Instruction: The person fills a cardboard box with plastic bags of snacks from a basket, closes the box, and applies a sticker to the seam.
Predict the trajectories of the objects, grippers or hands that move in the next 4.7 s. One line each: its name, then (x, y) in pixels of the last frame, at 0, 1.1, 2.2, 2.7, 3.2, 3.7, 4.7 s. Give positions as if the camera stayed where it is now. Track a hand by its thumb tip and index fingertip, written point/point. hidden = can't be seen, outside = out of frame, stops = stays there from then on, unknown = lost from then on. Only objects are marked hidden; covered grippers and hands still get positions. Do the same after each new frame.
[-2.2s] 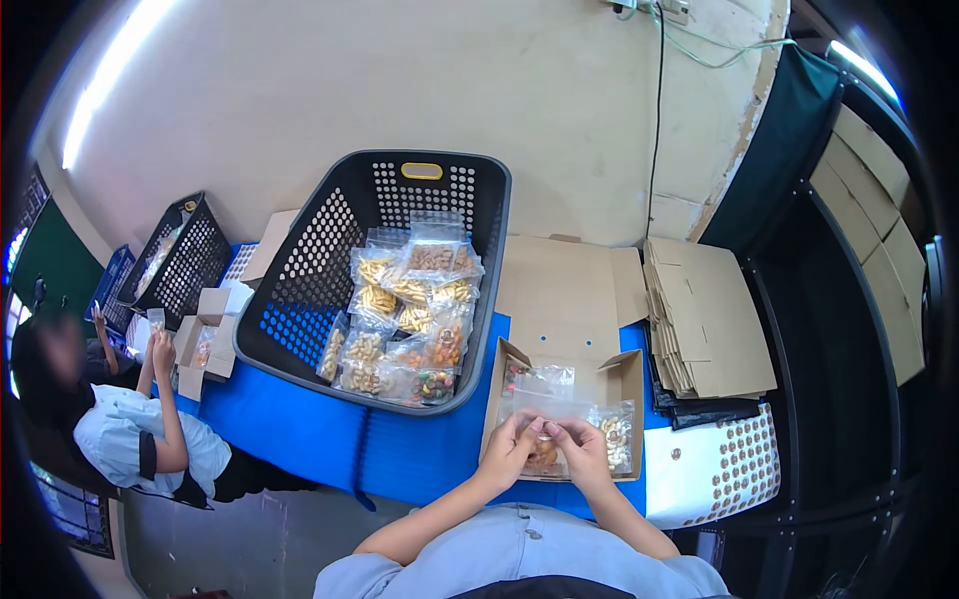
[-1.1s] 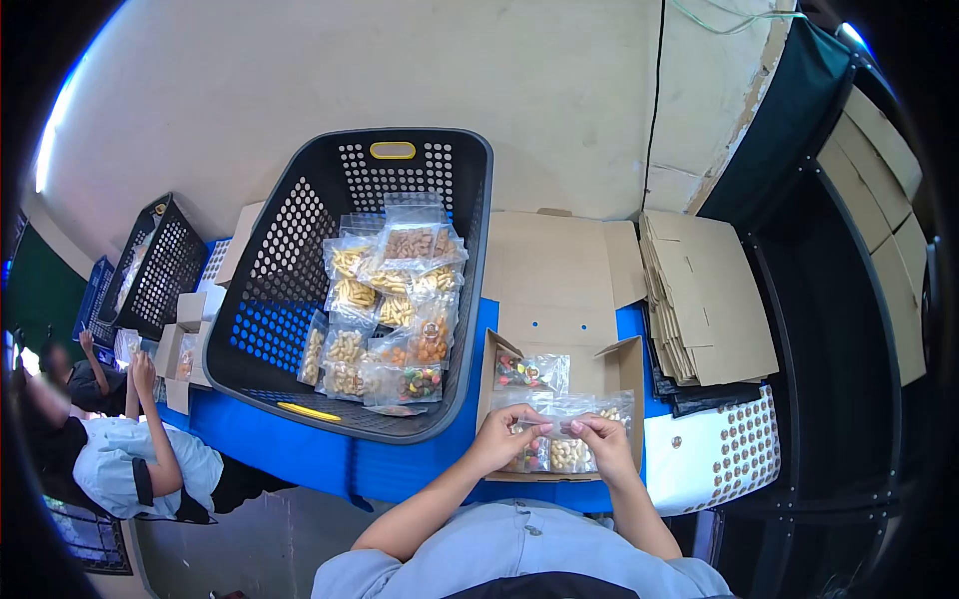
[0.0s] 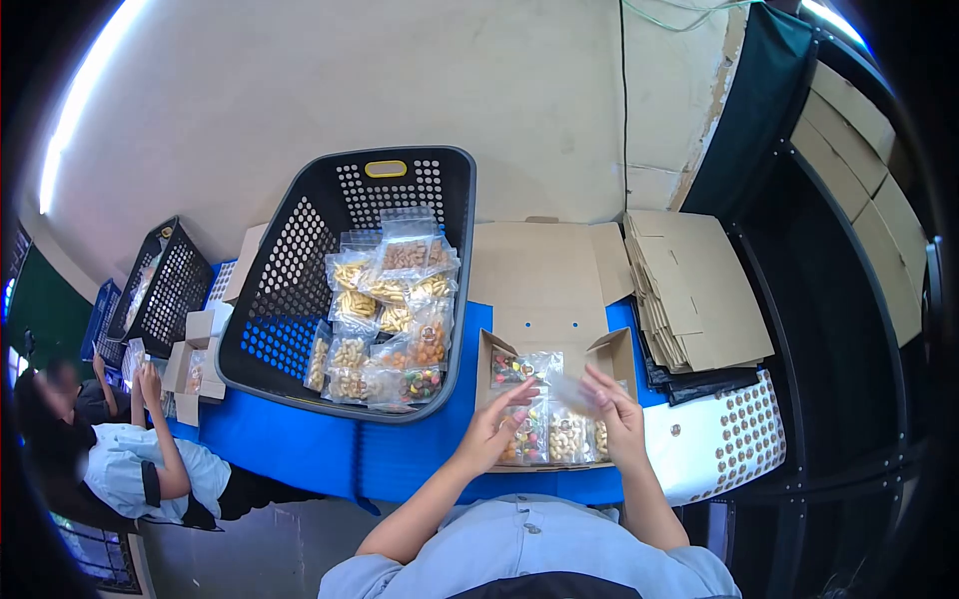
clear bag of orange snacks: (575, 395) (613, 419) (589, 433) (585, 432) (579, 429) (574, 436) (574, 436)
left hand: (528, 415)/(539, 394) (572, 435)/(585, 405) (553, 430)/(567, 405) (558, 459)/(567, 417) (539, 429)/(533, 400) (542, 423)/(545, 378) (393, 400)/(400, 382)
right hand: (595, 396)/(575, 389) (626, 412)/(621, 415) (585, 433)/(590, 416) (586, 435)/(595, 408) (566, 433)/(571, 407) (600, 386)/(610, 362) (408, 410)/(404, 388)

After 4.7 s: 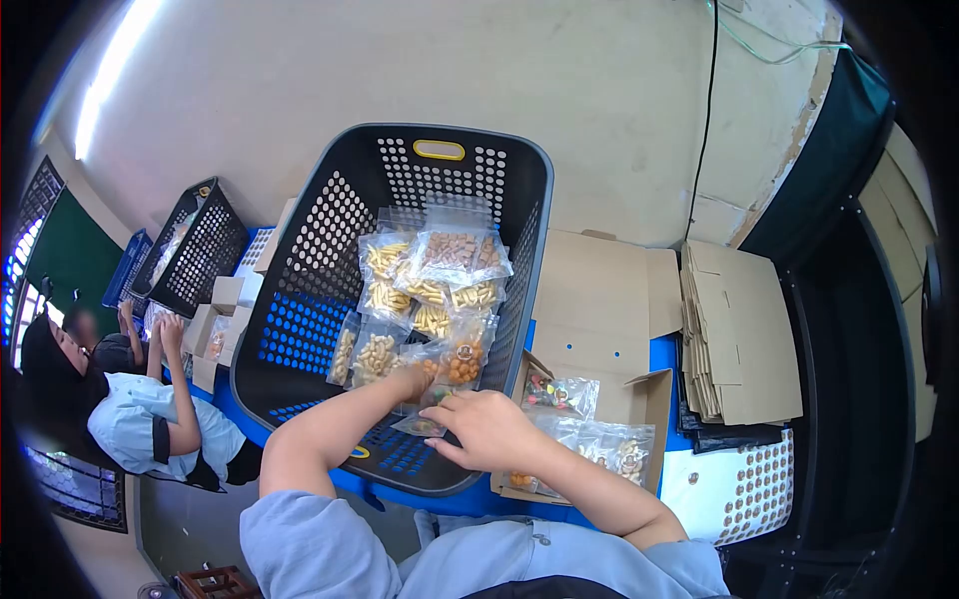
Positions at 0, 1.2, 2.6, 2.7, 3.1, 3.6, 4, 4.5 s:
clear bag of orange ball snacks: (424, 367) (418, 353) (614, 415) (602, 426) (569, 432) (564, 432) (566, 435) (569, 460)
clear bag of multicolored snacks: (430, 413) (425, 438) (419, 417) stops
left hand: (417, 405)/(428, 386) (407, 341)/(412, 339) (573, 459)/(575, 420) (584, 455)/(581, 413) (563, 429)/(572, 425) (561, 427)/(564, 430) (561, 427)/(562, 431) (559, 441)/(565, 445)
right hand: (435, 442)/(434, 416) (431, 483)/(434, 458) (610, 427)/(620, 400) (602, 439)/(613, 419) (581, 439)/(579, 427) (577, 428)/(566, 427) (576, 431)/(566, 431) (587, 452)/(573, 451)

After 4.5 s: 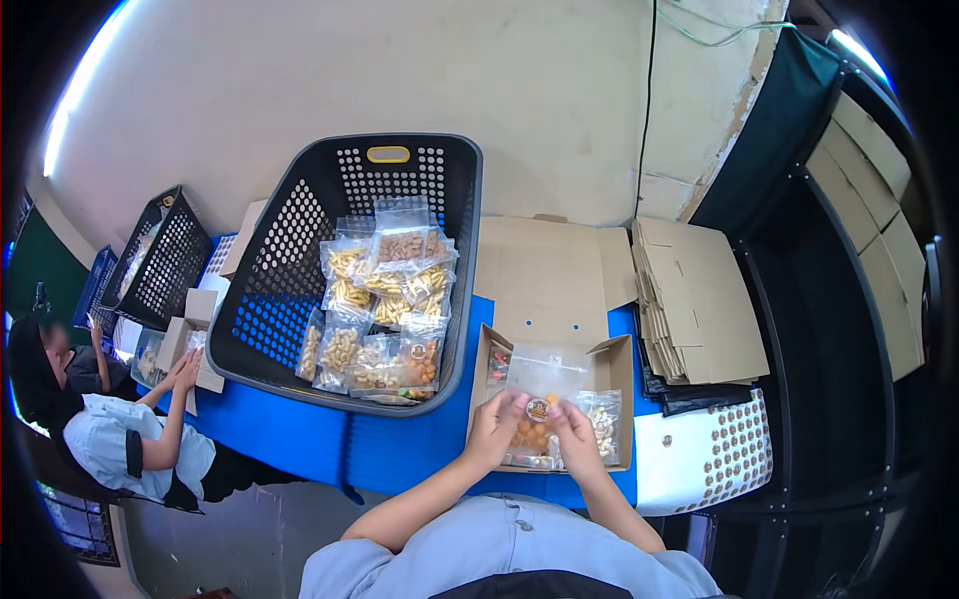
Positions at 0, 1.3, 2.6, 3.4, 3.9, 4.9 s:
clear bag of orange ball snacks: (536, 412) (543, 444) (547, 415) (538, 424) (557, 431) (565, 368)
left hand: (524, 398)/(531, 403) (530, 416)/(537, 386) (548, 432)/(550, 399) (540, 413)/(547, 404) (558, 448)/(558, 424) (542, 382)/(538, 371)
right hand: (553, 407)/(540, 410) (557, 429)/(552, 423) (539, 424)/(555, 392) (549, 412)/(537, 405) (574, 393)/(570, 392) (585, 374)/(589, 356)

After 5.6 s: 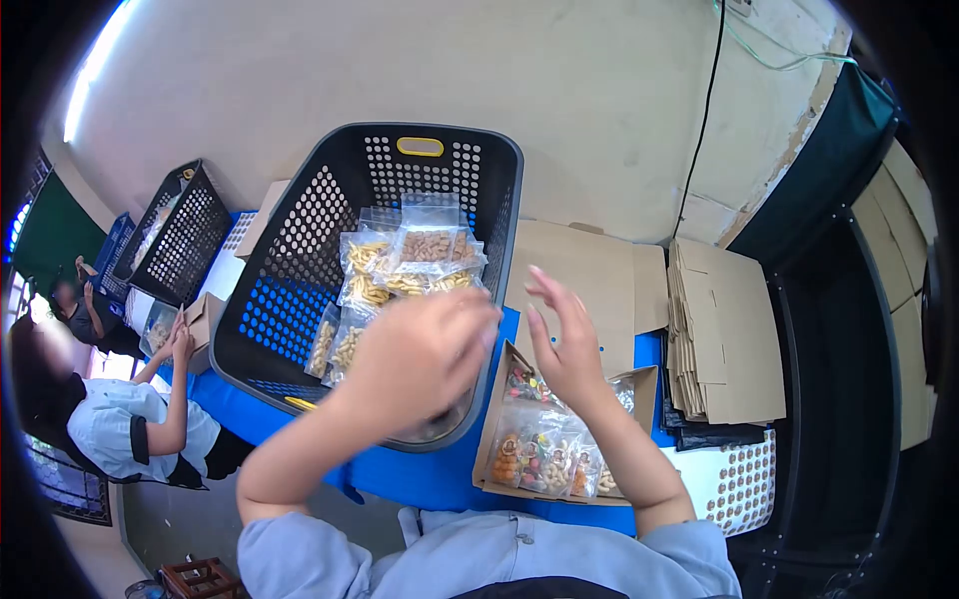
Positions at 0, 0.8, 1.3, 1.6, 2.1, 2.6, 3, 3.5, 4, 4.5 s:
clear bag of orange ball snacks: (436, 369) (436, 369) (438, 368) (423, 266) (508, 322) (561, 446) (539, 481) (542, 500) stops
left hand: (475, 341)/(490, 313) (437, 351)/(435, 316) (448, 362)/(427, 319) (426, 250)/(429, 238) (500, 356)/(487, 319) (553, 445)/(554, 429) (525, 461)/(529, 451) (530, 480)/(535, 464) (538, 489)/(539, 464) (547, 514)/(542, 476)
right hand: (535, 311)/(548, 263) (433, 261)/(423, 250) (444, 266)/(438, 253) (431, 238)/(463, 200) (508, 336)/(508, 323) (560, 444)/(561, 436) (555, 462)/(544, 454) (554, 482)/(545, 471) (570, 483)/(554, 477) (538, 500)/(544, 484)

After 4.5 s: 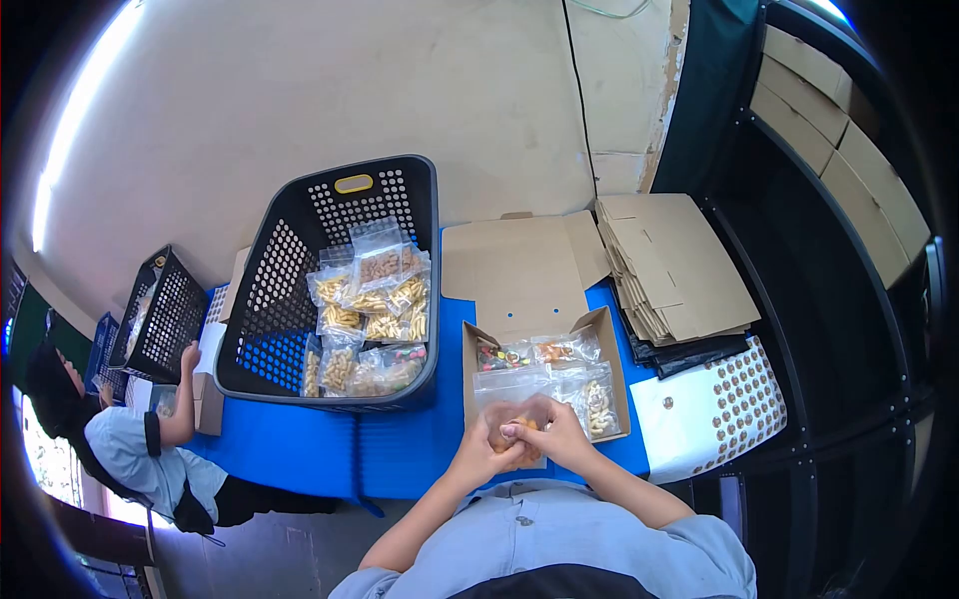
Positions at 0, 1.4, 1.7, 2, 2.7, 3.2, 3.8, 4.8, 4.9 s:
clear bag of orange ball snacks: (512, 427) (525, 382) (516, 399) (535, 404) (538, 392) (522, 391) (545, 406) (519, 394) (523, 402)
left hand: (527, 441)/(511, 408) (508, 425)/(495, 381) (526, 420)/(526, 395) (512, 409)/(522, 391) (523, 398)/(533, 387) (523, 397)/(526, 384) (546, 418)/(539, 396) (528, 402)/(521, 371) (524, 399)/(531, 385)
right hand: (511, 427)/(516, 417) (542, 398)/(532, 372) (514, 401)/(525, 356) (548, 383)/(547, 386) (539, 391)/(538, 380) (549, 371)/(541, 350) (556, 371)/(551, 358) (522, 403)/(524, 373) (534, 380)/(543, 361)

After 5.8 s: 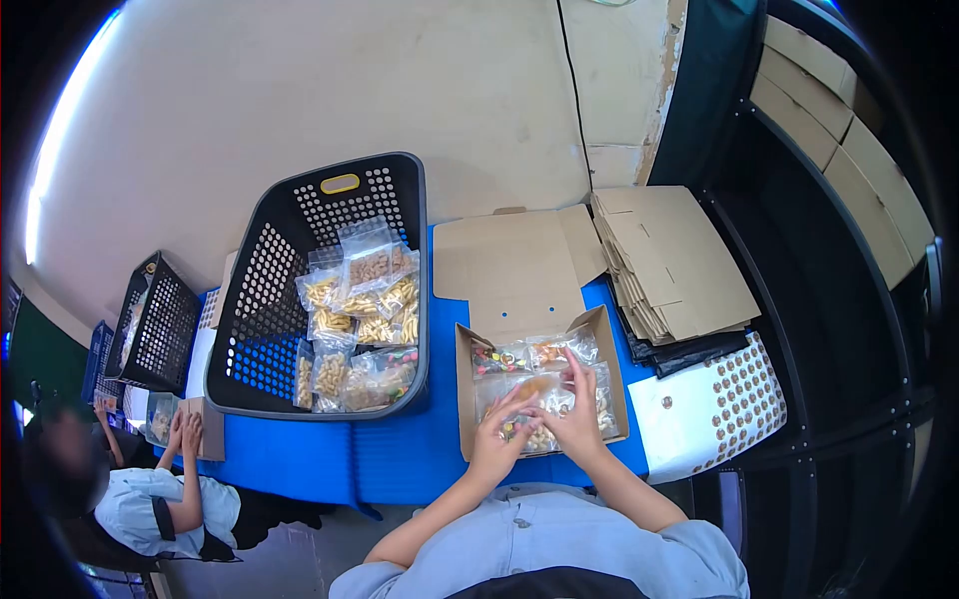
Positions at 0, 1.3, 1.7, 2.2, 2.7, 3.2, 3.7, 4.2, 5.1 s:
clear bag of orange ball snacks: (529, 394) (520, 409) (518, 412) (524, 417) (542, 430) (498, 441) (466, 427) (494, 427) (499, 437)
left hand: (537, 424)/(535, 399) (501, 408)/(518, 402) (498, 406)/(516, 402) (530, 425)/(523, 401) (544, 447)/(539, 422) (475, 412)/(486, 415) (486, 441)/(469, 394) (481, 433)/(487, 429) (490, 434)/(496, 422)
right hand: (539, 400)/(558, 363) (532, 406)/(525, 384) (533, 407)/(527, 385) (536, 399)/(525, 393) (552, 383)/(551, 376) (520, 423)/(498, 419) (482, 435)/(470, 399) (513, 410)/(508, 407) (494, 423)/(502, 385)

